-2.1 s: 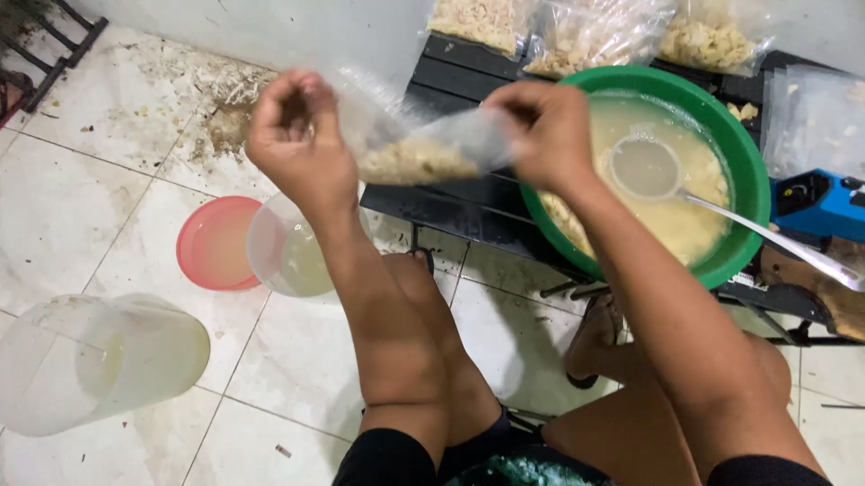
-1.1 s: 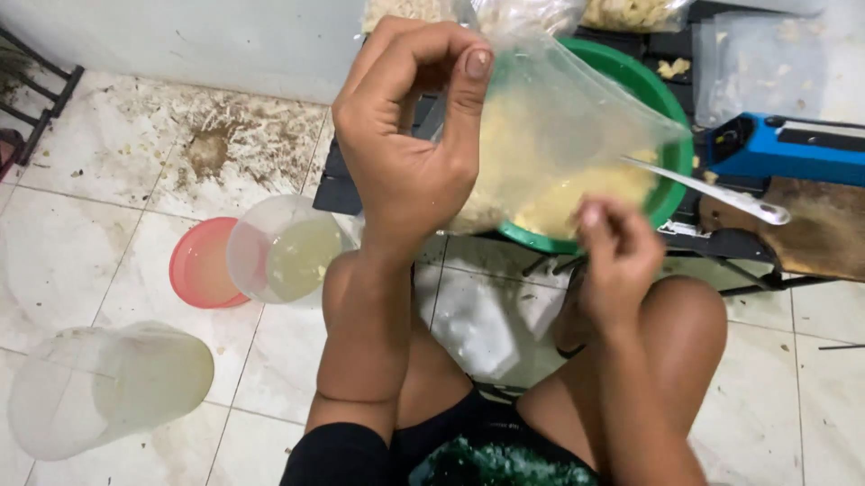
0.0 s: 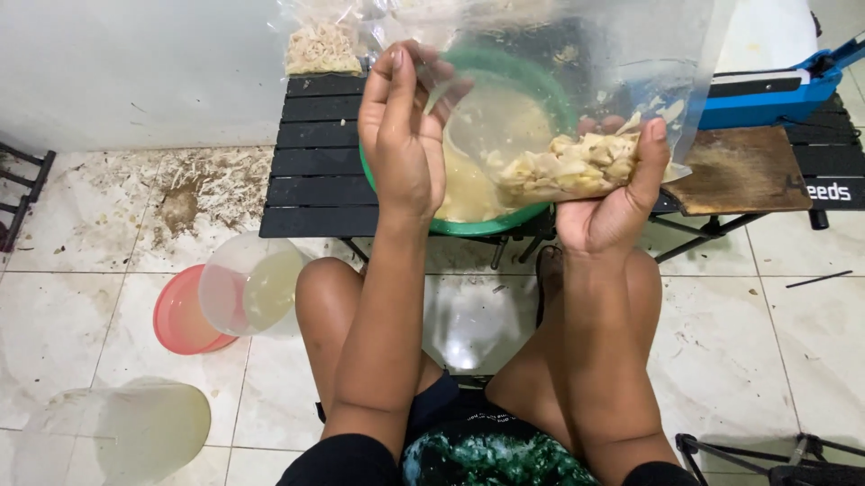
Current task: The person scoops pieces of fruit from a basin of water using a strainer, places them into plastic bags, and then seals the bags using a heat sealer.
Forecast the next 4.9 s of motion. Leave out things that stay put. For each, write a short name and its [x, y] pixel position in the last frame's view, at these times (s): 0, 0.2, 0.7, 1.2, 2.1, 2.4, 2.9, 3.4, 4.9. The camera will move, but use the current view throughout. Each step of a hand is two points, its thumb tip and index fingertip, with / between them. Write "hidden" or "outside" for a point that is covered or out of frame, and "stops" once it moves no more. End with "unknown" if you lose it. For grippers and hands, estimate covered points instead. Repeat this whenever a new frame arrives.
clear plastic bag of fruit pieces: [574, 115] [571, 116] [572, 113] [558, 105] [545, 98] [550, 100] [549, 92] [555, 95] [569, 105]
left hand: [402, 65]/[416, 54] [462, 118]/[456, 80] [521, 159]/[519, 141] [500, 132]/[547, 128] [497, 130]/[562, 116] [511, 121]/[568, 102] [524, 124]/[579, 95] [534, 117]/[578, 101] [532, 135]/[569, 120]
right hand: [658, 129]/[638, 133] [644, 118]/[638, 111] [624, 85]/[652, 99] [602, 66]/[623, 73] [579, 74]/[601, 55] [592, 55]/[616, 43] [589, 33]/[602, 30] [594, 29]/[602, 29] [532, 19]/[544, 12]

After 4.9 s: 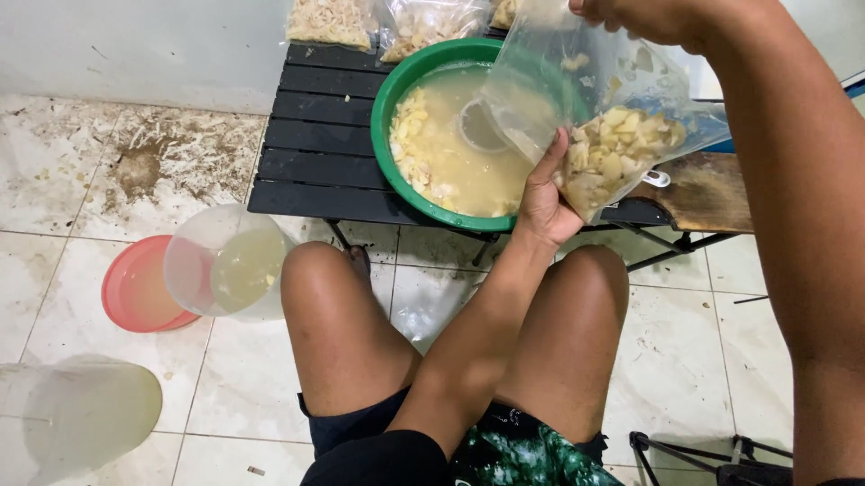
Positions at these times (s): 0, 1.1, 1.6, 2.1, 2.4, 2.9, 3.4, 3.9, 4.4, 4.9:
clear plastic bag of fruit pieces: [601, 108] [606, 108] [610, 99] [587, 78] [611, 73] [615, 68] [637, 83] [641, 85] [642, 82] [664, 84]
left hand: [563, 133]/[596, 123] [571, 123]/[593, 120] [576, 123]/[602, 114] [549, 101]/[581, 84] [575, 96]/[607, 91] [581, 107]/[589, 109] [606, 120]/[600, 108] [559, 100]/[533, 101] [511, 36]/[513, 22] [523, 24]/[518, 35]

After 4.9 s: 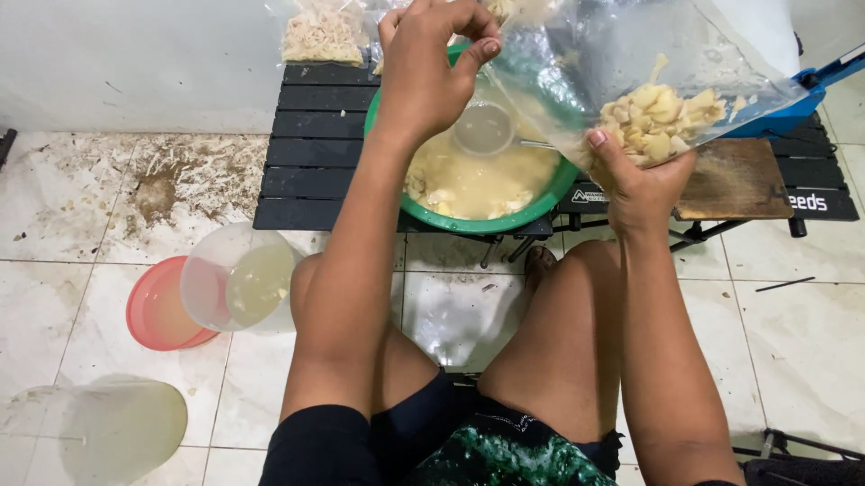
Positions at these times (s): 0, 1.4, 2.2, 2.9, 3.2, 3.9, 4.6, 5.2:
clear plastic bag of fruit pieces: [642, 84] [618, 79] [614, 79] [600, 71] [602, 75] [614, 74] [614, 75] [619, 81]
left hand: [495, 38]/[490, 49] [564, 110]/[588, 104] [495, 115]/[502, 110] [499, 126]/[514, 124] [460, 82]/[453, 53] [468, 71]/[472, 69] [451, 59]/[461, 43] [494, 68]/[499, 58]
right hand: [597, 133]/[659, 118] [566, 130]/[629, 102] [571, 128]/[634, 94] [561, 123]/[618, 83] [570, 122]/[630, 75] [581, 114]/[642, 70] [585, 122]/[638, 78] [586, 126]/[639, 81]

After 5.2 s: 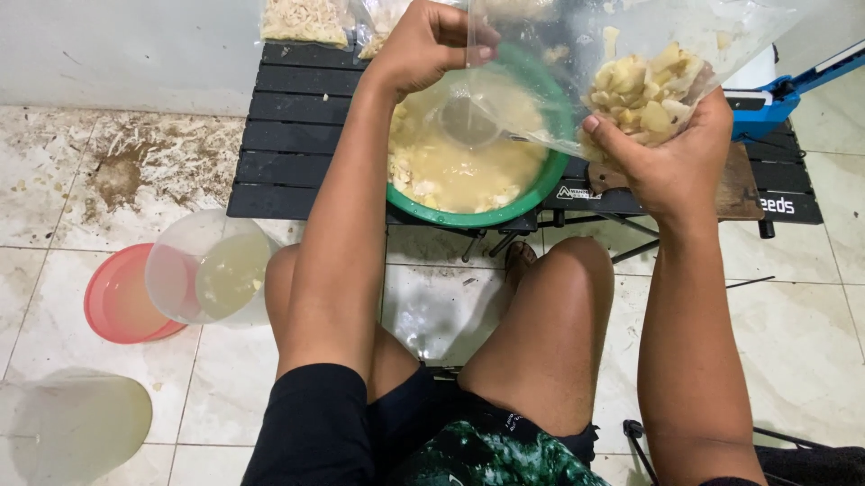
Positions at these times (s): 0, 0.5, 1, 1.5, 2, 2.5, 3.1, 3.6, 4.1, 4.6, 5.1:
clear plastic bag of fruit pieces: [622, 74] [620, 78] [617, 73] [616, 75] [584, 75] [568, 63] [560, 57] [560, 52] [599, 71] [634, 57] [581, 92]
left hand: [493, 55]/[498, 44] [475, 41]/[475, 6] [481, 114]/[499, 105] [491, 100]/[508, 92] [494, 109]/[512, 99] [494, 102]/[516, 86] [497, 99]/[514, 83] [495, 95]/[512, 76] [477, 56]/[481, 53] outside outside
right hand: [586, 119]/[642, 75] [594, 112]/[648, 78] [594, 110]/[652, 85] [585, 119]/[655, 99] [562, 119]/[616, 80] [560, 95]/[617, 50] [556, 84]/[607, 41] [556, 78]/[610, 25] [587, 103]/[610, 97] [575, 123]/[532, 110] [649, 101]/[658, 78]

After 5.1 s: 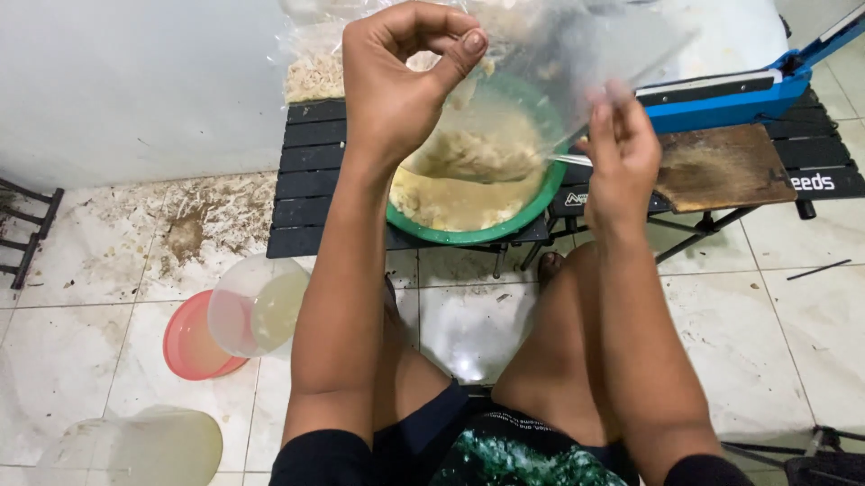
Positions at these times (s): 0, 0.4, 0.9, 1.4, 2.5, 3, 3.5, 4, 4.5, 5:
clear plastic bag of fruit pieces: [507, 115] [438, 138] [312, 166] [327, 164] [315, 166] [312, 166] [313, 164] [310, 165] [305, 170] [302, 182]
metal mesh strainer with long handle: [557, 157] [557, 157] [557, 157] [557, 157] [557, 157] [471, 139] [472, 122] [469, 112] [414, 86] [277, 121]
left hand: [486, 35]/[475, 33] [361, 68]/[356, 74] [243, 97]/[241, 99] [264, 121]/[258, 117] [267, 133]/[278, 142] [263, 135]/[274, 146] [262, 135]/[273, 145] [260, 135]/[271, 146] [257, 138]/[268, 150] [251, 139]/[260, 146]
right hand: [600, 107]/[615, 83] [517, 138]/[519, 138] [369, 170]/[371, 170] [367, 169]/[369, 171] [489, 155]/[499, 139] [566, 161]/[573, 149] [570, 173]/[557, 162] [564, 167]/[556, 154] [539, 133]/[531, 118] [434, 112]/[417, 108]

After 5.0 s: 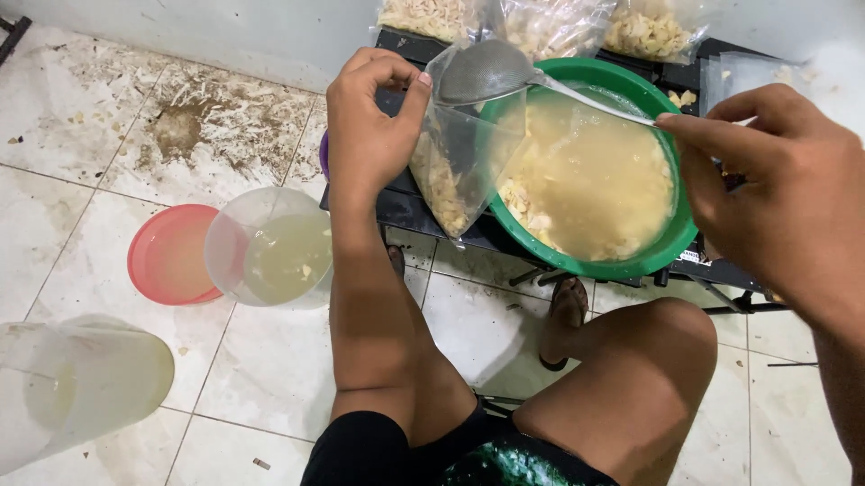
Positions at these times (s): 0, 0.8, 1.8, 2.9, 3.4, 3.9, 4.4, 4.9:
clear plastic bag of fruit pieces: [462, 155] [452, 171] [451, 159] [455, 160] [459, 152] [463, 152] [468, 147] [469, 145]
metal mesh strainer with long handle: [524, 76] [480, 130] [475, 135] [478, 136] [504, 109] [557, 76] [668, 147] [649, 160]
left hand: [424, 76]/[427, 88] [420, 78]/[411, 103] [420, 81]/[417, 100] [422, 79]/[421, 94] [422, 77]/[424, 90] [434, 80]/[433, 98] [428, 76]/[435, 88] [423, 77]/[428, 85]
right hand: [688, 133]/[667, 119] [625, 125]/[583, 107] [613, 109]/[572, 96] [647, 106]/[595, 103] [667, 108]/[636, 79] [749, 85]/[720, 69] [784, 232]/[765, 207] [721, 257]/[711, 233]

